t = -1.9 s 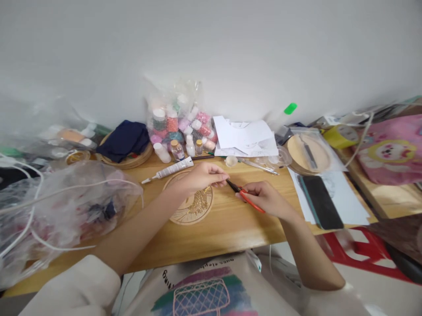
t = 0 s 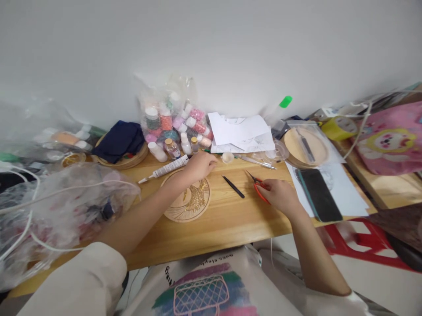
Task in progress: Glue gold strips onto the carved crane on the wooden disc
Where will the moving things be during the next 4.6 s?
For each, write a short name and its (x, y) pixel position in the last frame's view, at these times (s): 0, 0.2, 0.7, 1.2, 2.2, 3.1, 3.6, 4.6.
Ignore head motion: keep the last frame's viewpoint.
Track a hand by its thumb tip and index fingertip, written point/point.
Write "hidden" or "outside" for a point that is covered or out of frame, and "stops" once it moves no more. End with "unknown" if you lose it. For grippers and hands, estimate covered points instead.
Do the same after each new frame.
white glue tube: (169, 167) (169, 167) (169, 167) (169, 167) (162, 168) (164, 188) (165, 194) (203, 183)
small white glue cap: (143, 180) (143, 180) (143, 180) (143, 180) (139, 181) (138, 199) (124, 199) (169, 187)
left hand: (213, 166)/(219, 168) (212, 165)/(217, 167) (210, 164)/(214, 166) (210, 164)/(213, 164) (177, 193)/(178, 191) (179, 194)/(180, 182) (172, 205)/(185, 186) (169, 197)/(171, 190)
right hand: (255, 185)/(265, 196) (257, 188)/(265, 198) (258, 189)/(264, 198) (260, 190)/(265, 197) (180, 172)/(178, 167) (159, 199)/(160, 189) (182, 188)/(186, 194) (216, 174)/(212, 179)

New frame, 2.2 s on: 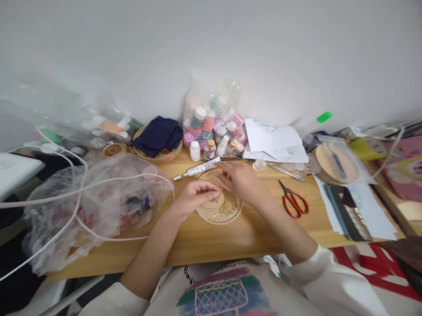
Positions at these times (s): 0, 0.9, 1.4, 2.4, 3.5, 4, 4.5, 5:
white glue tube: (202, 168) (210, 189) (221, 196) (259, 189) (286, 200) (273, 198) (265, 195) (258, 201)
small white glue cap: (177, 177) (181, 196) (177, 195) (213, 187) (231, 166) (227, 163) (219, 160) (208, 171)
left hand: (223, 195)/(220, 193) (227, 197)/(225, 184) (229, 208)/(231, 189) (224, 199)/(219, 192) (240, 173)/(236, 168) (236, 167)/(232, 164) (229, 166)/(225, 162) (219, 178)/(214, 173)
right hand: (220, 174)/(216, 168) (206, 199)/(203, 189) (240, 192)/(234, 197) (274, 182)/(259, 185) (282, 189)/(277, 197) (270, 190)/(267, 198) (272, 185)/(259, 191) (261, 189)/(250, 197)

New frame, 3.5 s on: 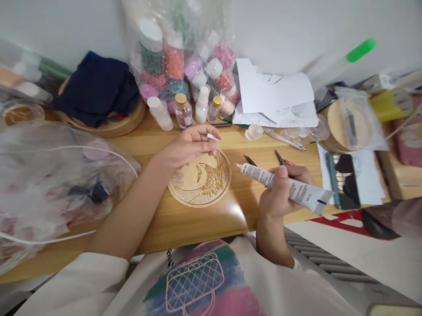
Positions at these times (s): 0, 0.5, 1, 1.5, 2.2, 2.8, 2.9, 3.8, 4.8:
white glue tube: (287, 187) (271, 185) (255, 177) (245, 184) (266, 169) (255, 179) (252, 179) (249, 180) (242, 173)
small white glue cap: (212, 137) (207, 132) (196, 128) (181, 146) (200, 136) stops
left hand: (222, 147)/(219, 140) (219, 138)/(215, 133) (208, 137)/(204, 130) (195, 155)/(189, 147) (211, 149)/(208, 141) (208, 142)/(208, 139) stops
right hand: (281, 169)/(272, 178) (264, 168)/(259, 177) (268, 162)/(250, 169) (252, 169)/(237, 177) (263, 157)/(258, 163) (245, 163)/(242, 173) (241, 165)/(240, 173) (238, 166)/(237, 172) (222, 160)/(226, 169)

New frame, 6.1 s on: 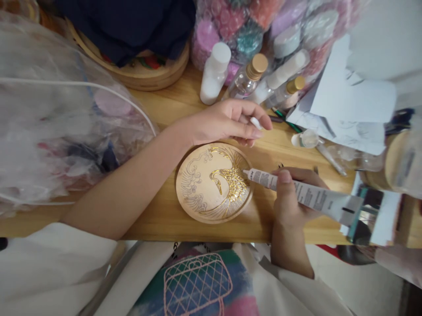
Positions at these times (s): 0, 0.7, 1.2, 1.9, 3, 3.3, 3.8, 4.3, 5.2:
white glue tube: (303, 193) (306, 193) (308, 193) (305, 192) (307, 196) (305, 193) (319, 172) hidden hidden
small white glue cap: (256, 123) (256, 123) (256, 123) (256, 123) (256, 123) (256, 122) (267, 125) hidden hidden
left hand: (261, 136)/(268, 130) (265, 136)/(268, 130) (265, 134)/(269, 129) (266, 134)/(269, 129) (263, 134)/(267, 129) (265, 136)/(268, 130) (284, 144)/(272, 133) unknown
right hand: (281, 171)/(272, 177) (282, 170)/(274, 176) (283, 169)/(275, 175) (284, 170)/(275, 176) (283, 172)/(274, 177) (284, 172)/(275, 178) (354, 151)/(327, 164) unknown

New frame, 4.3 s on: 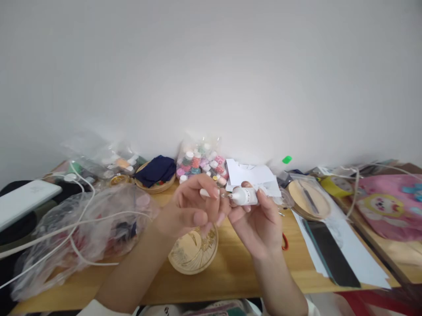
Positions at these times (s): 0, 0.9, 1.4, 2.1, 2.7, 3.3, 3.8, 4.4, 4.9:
white glue tube: (245, 196) (265, 235) (264, 225) (264, 223) (281, 220) (236, 212) (214, 222) (195, 201) (196, 200)
small white glue cap: (205, 192) (216, 233) (215, 229) (217, 224) (215, 206) (199, 196) (184, 212) (171, 203) (174, 198)
left hand: (208, 221)/(220, 201) (229, 276)/(245, 246) (235, 265)/(247, 238) (238, 253)/(249, 233) (231, 225)/(235, 211) (212, 214)/(213, 203) (206, 226)/(206, 219) (189, 220)/(187, 216) (190, 226)/(188, 228)
right hand: (257, 190)/(248, 186) (277, 205)/(261, 200) (282, 201)/(267, 198) (280, 200)/(266, 198) (276, 200)/(270, 195) (240, 207)/(231, 202) (223, 232)/(229, 223) (204, 206)/(202, 197) (239, 224)/(239, 217)

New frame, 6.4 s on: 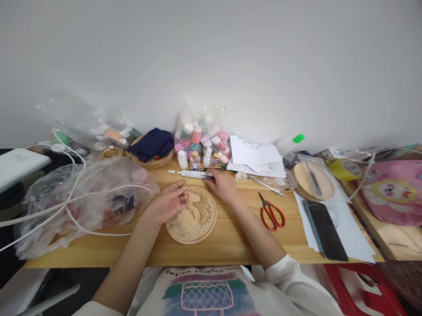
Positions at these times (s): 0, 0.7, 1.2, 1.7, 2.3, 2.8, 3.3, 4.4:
black tweezers: (210, 177) (236, 181) (275, 238) (264, 240) (249, 242) (247, 241) (248, 227) (234, 212)
thin gold strip: hidden hidden (213, 218) (213, 209) (208, 215) (208, 216) (214, 212) (217, 206)
left hand: (189, 190)/(185, 183) (191, 200)/(195, 190) (212, 205)/(206, 209) (214, 208)/(211, 206) (215, 210)/(213, 207) (215, 211)/(214, 207) (201, 207)/(203, 208) (213, 228)/(209, 206)
right hand: (207, 180)/(206, 174) (238, 190)/(227, 180) (243, 226)/(233, 213) unknown

